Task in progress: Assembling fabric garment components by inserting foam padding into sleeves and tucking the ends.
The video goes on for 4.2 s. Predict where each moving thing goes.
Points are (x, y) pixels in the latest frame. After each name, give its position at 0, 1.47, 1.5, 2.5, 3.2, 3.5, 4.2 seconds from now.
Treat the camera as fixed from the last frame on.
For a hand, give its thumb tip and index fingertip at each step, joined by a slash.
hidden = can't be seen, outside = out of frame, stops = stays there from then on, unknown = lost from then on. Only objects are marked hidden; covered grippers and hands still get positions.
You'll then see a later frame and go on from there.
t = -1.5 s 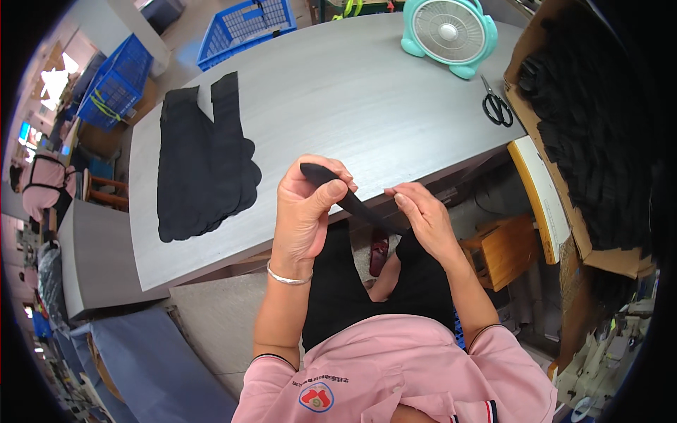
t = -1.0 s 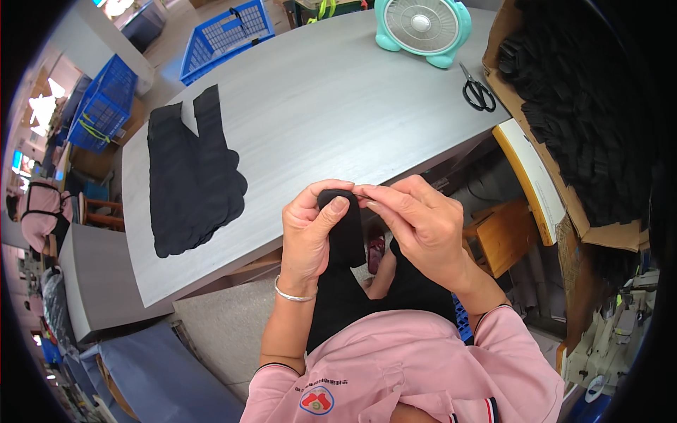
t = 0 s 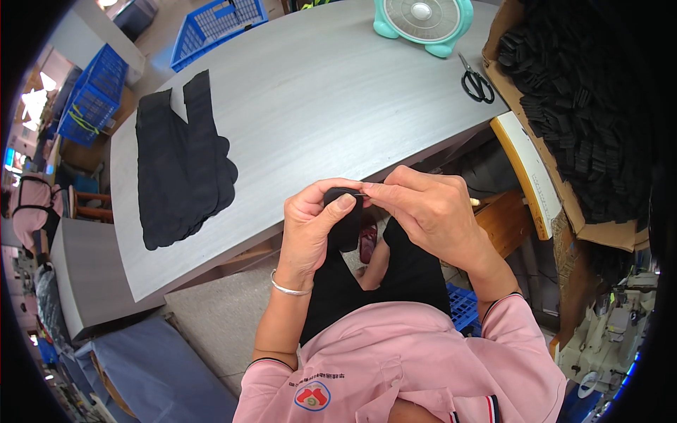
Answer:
black padded fabric sleeve: (345, 227) (338, 194) (338, 194) (346, 163) (354, 169) (357, 171) (342, 154)
wooden-handled awl: (413, 198) (394, 242) (394, 244) (433, 230) (412, 214) (411, 215) (414, 134)
left hand: (352, 198)/(356, 183) (342, 126)/(318, 103) (341, 126)/(318, 103) (355, 217)/(359, 213) (374, 223)/(371, 221) (366, 219)/(363, 217) (369, 209)/(372, 207)
right hand: (383, 202)/(373, 186) (365, 254)/(374, 255) (366, 258)/(377, 259) (420, 219)/(416, 215) (387, 216)/(383, 216) (385, 217)/(385, 217) (384, 124)/(396, 101)

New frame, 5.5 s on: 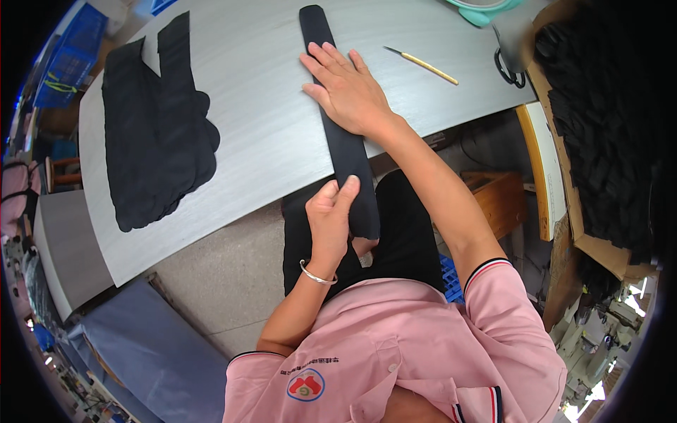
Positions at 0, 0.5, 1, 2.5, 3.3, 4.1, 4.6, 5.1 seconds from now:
black padded fabric sleeve: (341, 129) (349, 140) (342, 136) (484, 277) hidden hidden hidden hidden
black fabric sleeve with cuff: (178, 72) (178, 72) (178, 72) (178, 72) (196, 81) (296, 76) stops
left hand: (354, 184)/(357, 191) (361, 194)/(376, 193) (379, 216)/(380, 203) (219, 142)/(214, 131) (203, 113)/(200, 117) (306, 122)/(307, 105) (310, 125)/(310, 107) (313, 126)/(311, 109)
right hand: (307, 87)/(305, 56) (315, 96)/(313, 63) (327, 139)/(327, 97) (465, 297)/(491, 280) (469, 271)/(486, 255) unknown

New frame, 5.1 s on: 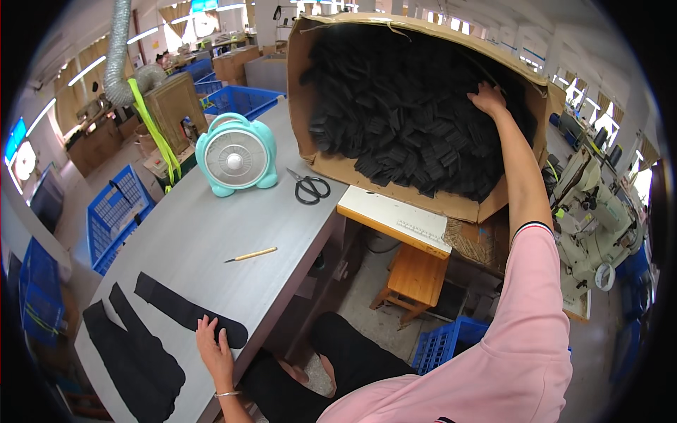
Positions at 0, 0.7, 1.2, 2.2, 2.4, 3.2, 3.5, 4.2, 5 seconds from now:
black fabric sleeve with cuff: (188, 311) (189, 309) (189, 310) (190, 316) (190, 316) (177, 324) (171, 325) (165, 333) (170, 338)
gray foam padding strip: hidden hidden (493, 93) (249, 340) (264, 336) (303, 344) (275, 351) (266, 349) (278, 354)
left hand: (221, 332)/(215, 322) (220, 332)/(214, 323) (219, 336)/(211, 325) (242, 341)/(242, 335) (280, 338)/(280, 342) (246, 345)/(241, 341) (229, 348)/(233, 341) (240, 356)/(237, 347) (248, 352)/(252, 349)
right hand: (469, 94)/(480, 83) (468, 71)/(468, 57) (485, 90)/(491, 92) (358, 316)/(344, 313) (311, 314)/(303, 297) (270, 333)/(268, 321) (246, 346)/(236, 324) (245, 349)/(236, 333) (259, 354)/(254, 342)

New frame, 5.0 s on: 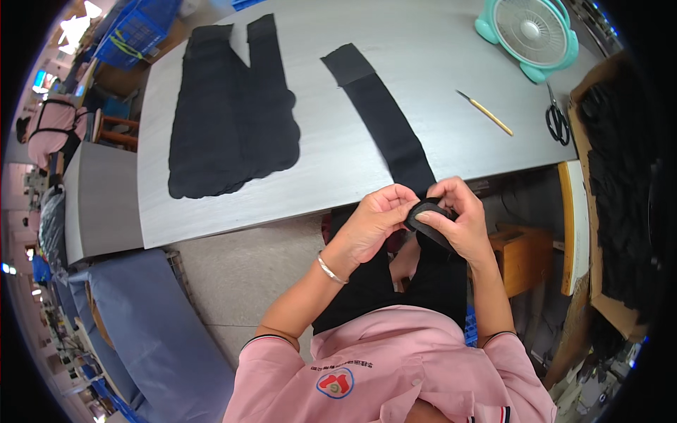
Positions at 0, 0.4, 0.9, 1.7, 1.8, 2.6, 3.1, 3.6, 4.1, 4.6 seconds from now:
black fabric sleeve with cuff: (385, 119) (428, 131) (427, 132) (414, 141) (412, 138) (412, 137) (397, 141) (391, 147) (384, 156) (384, 152)
gray foam padding strip: (441, 235) (441, 233) (441, 241) (436, 242) (430, 235) (439, 241) (437, 245) (440, 250) (434, 254) (432, 257)
left hand: (411, 202)/(413, 201) (409, 206)/(414, 204) (417, 207)/(417, 210) (413, 209)/(412, 211) (417, 206)/(414, 207) (425, 211)/(422, 209) (430, 214)/(426, 211) (422, 217)/(418, 226) (432, 206)/(441, 206) (435, 219)/(440, 223)
right hand: (419, 215)/(427, 198) (419, 217)/(431, 209) (420, 223)/(426, 217) (422, 220)/(434, 219) (423, 211)/(436, 210) (434, 217)/(437, 210) (433, 209)/(436, 208) (435, 215)/(439, 214) (429, 226)/(437, 224) (429, 217)/(435, 211)

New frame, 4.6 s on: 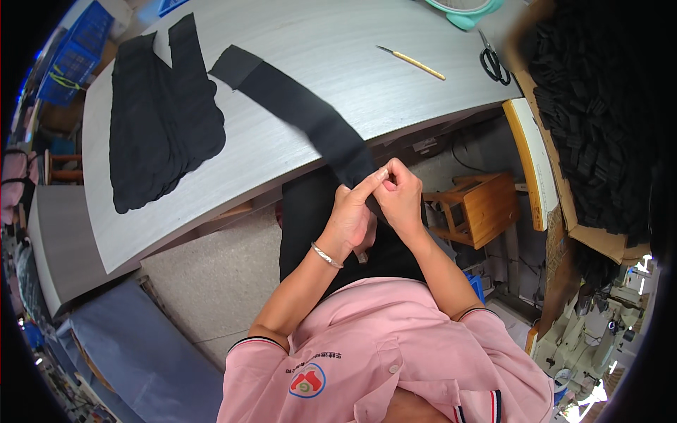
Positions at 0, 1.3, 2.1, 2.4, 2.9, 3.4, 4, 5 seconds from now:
black fabric sleeve with cuff: (301, 110) (306, 106) (310, 92) (318, 102) (308, 102) (317, 101) (316, 107) (317, 115)
gray foam padding strip: (386, 217) (382, 212) (391, 193) (423, 227) (415, 217) (410, 211) (395, 194) (386, 192)
left hand: (379, 176)/(386, 180) (365, 156)/(385, 158) (353, 141)/(371, 141) (371, 158)/(385, 163) (362, 153)/(378, 163) (372, 157)/(384, 162) (365, 149)/(380, 157) (357, 150)/(372, 160)
right hand: (374, 177)/(379, 170) (378, 168)/(394, 150) (381, 194)/(386, 158) (382, 196)/(374, 170) (375, 197)/(372, 174) (378, 194)/(373, 171) (386, 208)/(378, 179) (381, 209)/(369, 183)

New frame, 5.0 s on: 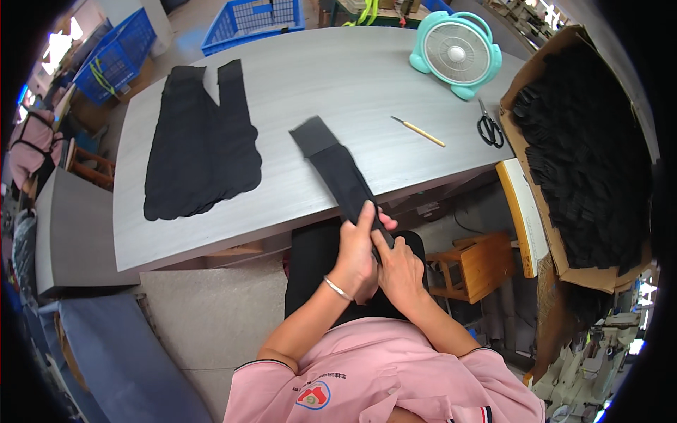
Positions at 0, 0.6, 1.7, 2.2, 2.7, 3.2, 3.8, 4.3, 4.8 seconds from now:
black fabric sleeve with cuff: (338, 171) (356, 180) (346, 189) (350, 186) (352, 179) (350, 175) (362, 172) (362, 183) (362, 179)
gray foam padding strip: (389, 241) hidden (389, 254) (384, 236) (374, 240) (372, 238) (380, 235) (373, 242) (374, 245)
left hand: (368, 203)/(380, 213) (390, 216)/(396, 222) (368, 211)/(378, 217) (380, 218)/(389, 224) (373, 201)/(386, 210) (370, 203)/(379, 205) (380, 199)/(390, 205) (373, 216)/(392, 225) (361, 194)/(390, 204)
right hand: (384, 256)/(376, 233) (387, 247)/(388, 240) (370, 250)/(373, 241) (380, 249)/(379, 226) (379, 249)/(376, 225) (394, 209)/(396, 193) (340, 124)/(346, 137) stops

